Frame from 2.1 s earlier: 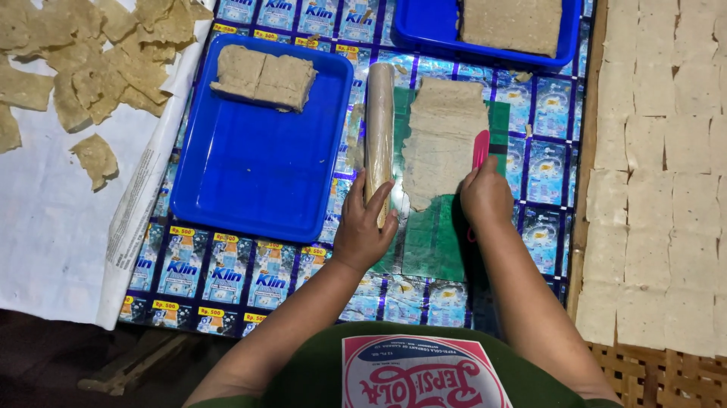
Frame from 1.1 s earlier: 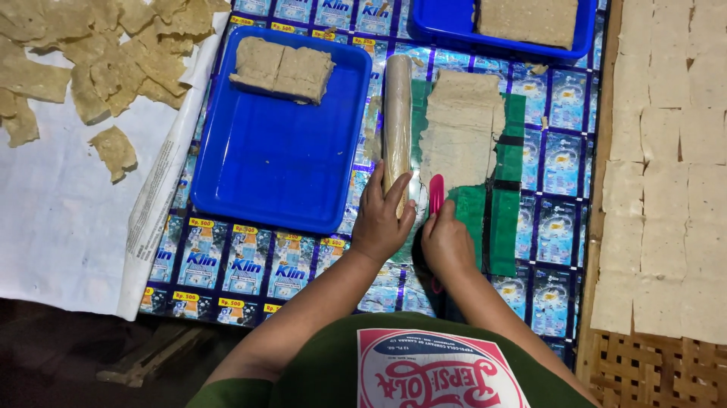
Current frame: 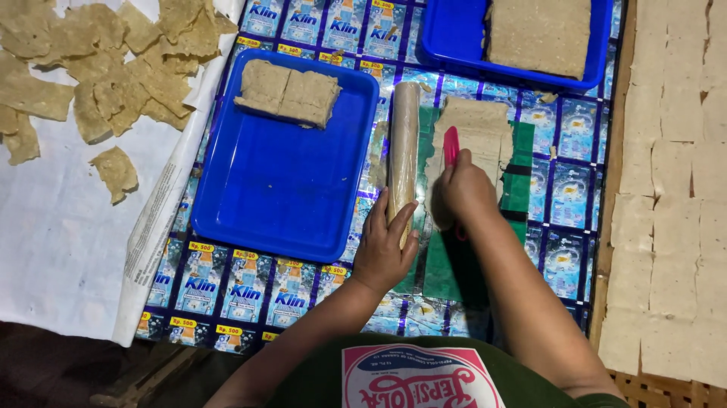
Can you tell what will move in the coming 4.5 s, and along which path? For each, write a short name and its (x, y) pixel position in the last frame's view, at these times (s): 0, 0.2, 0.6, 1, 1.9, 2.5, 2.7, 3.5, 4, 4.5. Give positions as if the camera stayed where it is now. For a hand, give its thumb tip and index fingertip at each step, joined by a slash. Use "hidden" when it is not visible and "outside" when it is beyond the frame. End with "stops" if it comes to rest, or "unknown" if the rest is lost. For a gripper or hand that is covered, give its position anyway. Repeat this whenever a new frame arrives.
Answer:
pink plastic spatula: (451, 154) (524, 162) (538, 170) (512, 165) (538, 179) (506, 204) (489, 201) (531, 230) (524, 180) (519, 186)
right hand: (451, 168)/(460, 166) (536, 191)/(534, 171) (544, 173)/(551, 172) (522, 164)/(526, 169) (552, 189)/(553, 183) (517, 207)/(520, 209) (499, 206)/(500, 206) (529, 244)/(523, 224) (527, 198)/(523, 183) (526, 198)/(532, 200)

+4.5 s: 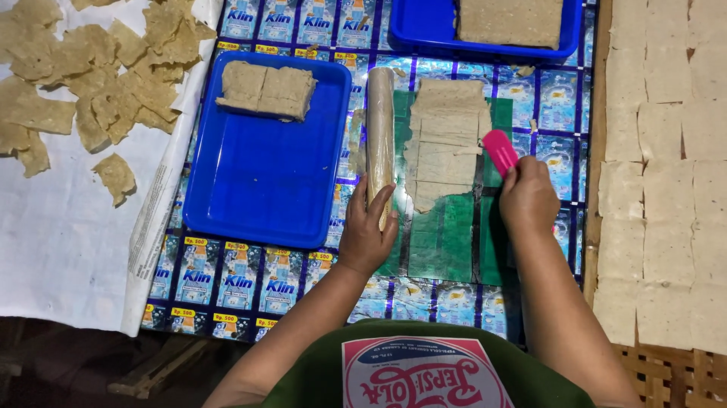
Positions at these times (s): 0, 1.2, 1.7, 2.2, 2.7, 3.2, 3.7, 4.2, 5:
pink plastic spatula: (504, 159) (469, 176) (496, 161) (479, 167) (505, 157) (492, 159) (456, 209) (503, 211) (497, 174)
thin square piece of dough: (446, 164) (446, 164) (446, 164) (446, 164) (446, 164) (446, 164) (446, 164) (446, 164) (432, 133)
left hand: (393, 213)/(394, 186) (394, 217)/(394, 189) (392, 218)/(394, 190) (392, 217)/(393, 189) (392, 217)/(393, 189) (392, 217)/(393, 189) (391, 216)/(393, 188) (436, 210)/(437, 178) (434, 139)/(428, 133)
right hand: (512, 171)/(519, 172) (486, 197)/(479, 175) (499, 185)/(500, 169) (482, 184)/(489, 182) (509, 178)/(515, 181) (495, 181)/(502, 185) (458, 228)/(461, 230) (518, 223)/(505, 208) (507, 197)/(506, 174)

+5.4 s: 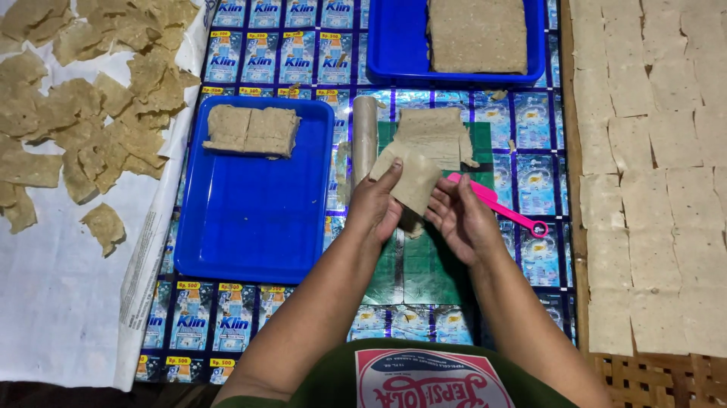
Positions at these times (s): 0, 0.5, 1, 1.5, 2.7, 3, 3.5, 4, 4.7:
pink plastic spatula: (491, 201) (491, 201) (491, 201) (491, 201) (491, 201) (495, 199) (471, 261) (441, 232) (499, 184)
thin square piece of dough: (409, 176) (476, 228) (721, 339) outside outside hidden hidden hidden hidden
left hand: (400, 163)/(397, 157) (451, 202)/(465, 204) (581, 291)/(575, 268) (590, 307)/(597, 278) (589, 284)/(594, 278) (484, 271)/(487, 262) (406, 242)/(408, 220) stops
right hand: (464, 176)/(432, 175) (508, 225)/(504, 223) outside outside outside (538, 248)/(543, 220) (500, 271)/(483, 260) (466, 240)/(447, 229) (498, 213)/(500, 198)

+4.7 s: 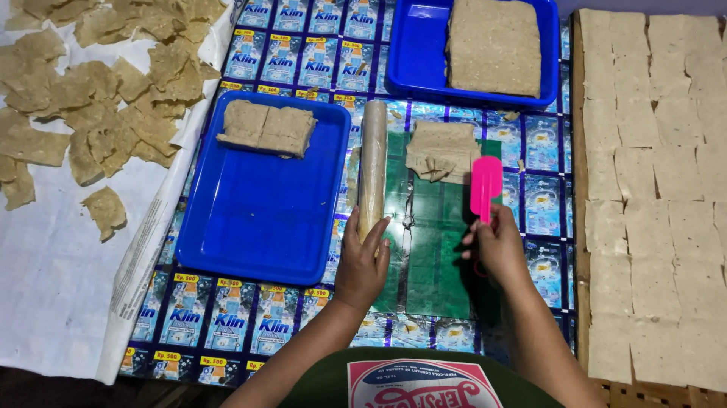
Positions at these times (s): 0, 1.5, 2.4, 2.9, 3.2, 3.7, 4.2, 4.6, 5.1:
pink plastic spatula: (485, 195) hidden (534, 205) stops
plastic-wrapped rolling pin: (371, 177) (371, 177) (369, 171) (378, 171) (431, 193) (441, 165) (440, 171) (439, 176) (436, 175)
rolled sheet of dough: (442, 152) (441, 152) (423, 153) (433, 150) (446, 123) stops
left hand: (387, 240)/(389, 218) (388, 240)/(389, 215) (390, 236)/(389, 210) (373, 225)/(353, 184) (405, 220)/(413, 180) (416, 142)/(404, 146) (409, 135)/(402, 145) (404, 141)/(398, 150) (401, 146)/(401, 126)
right hand: (482, 222)/(486, 208) (481, 150)/(479, 133) (427, 167)/(430, 140) (445, 153)/(439, 139) (458, 168)/(480, 158) (480, 138)/(493, 152) (482, 142)/(494, 166) (482, 144)/(486, 146) (476, 148)/(479, 124)

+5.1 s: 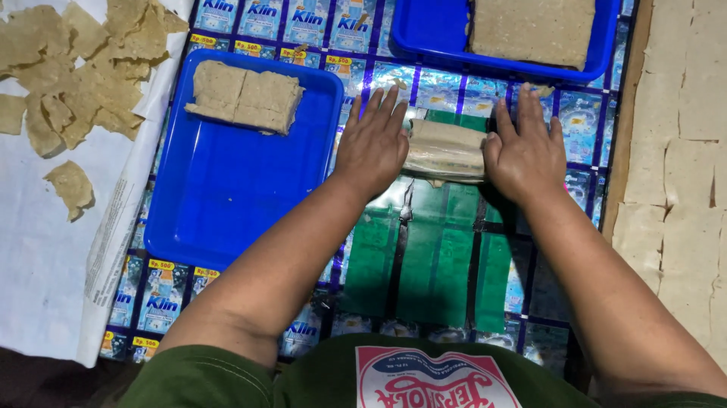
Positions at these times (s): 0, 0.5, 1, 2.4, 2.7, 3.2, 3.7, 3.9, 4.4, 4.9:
plastic-wrapped rolling pin: (443, 162) (444, 157) (439, 159) (437, 164) (435, 161) (426, 196) (424, 210) (428, 184) (434, 164) (424, 205)
left hand: (401, 133)/(404, 104) (403, 128)/(401, 101) (398, 128)/(397, 96) (402, 128)/(389, 101) (391, 127)/(392, 90) (386, 188)/(387, 165) (388, 218)/(377, 181) (396, 168)/(378, 138) (392, 115)/(376, 72) (387, 204)/(383, 172)
right hand: (495, 136)/(503, 102) (490, 135)/(503, 96) (485, 132)/(511, 93) (479, 132)/(499, 97) (469, 119)/(493, 85) (469, 191)/(487, 158) (459, 215)/(485, 175) (464, 162)/(480, 124) (470, 104)/(499, 66) (459, 201)/(485, 162)

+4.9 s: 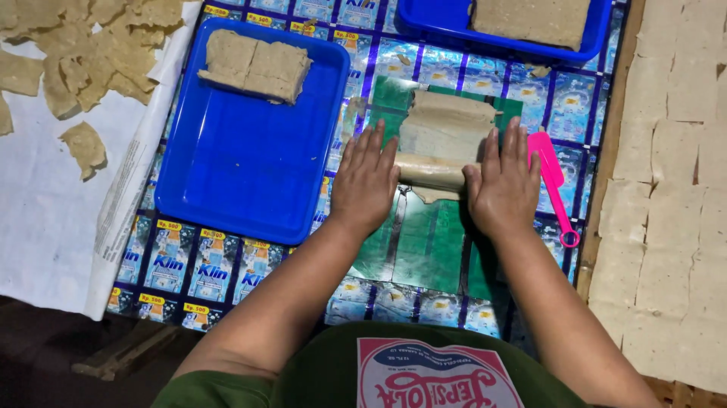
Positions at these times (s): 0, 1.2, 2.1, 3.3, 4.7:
pink plastic spatula: (552, 182) (501, 230) (481, 206) (410, 222) (502, 178)
plastic-wrapped rolling pin: (432, 172) (367, 143) (363, 137) stops
left hand: (397, 168)/(395, 137) (380, 208)/(379, 184) (377, 207)/(376, 183) stops
right hand: (467, 167)/(494, 129) (494, 240)/(503, 243) (475, 218)/(485, 215) (411, 237)/(421, 233) (516, 188)/(517, 179)

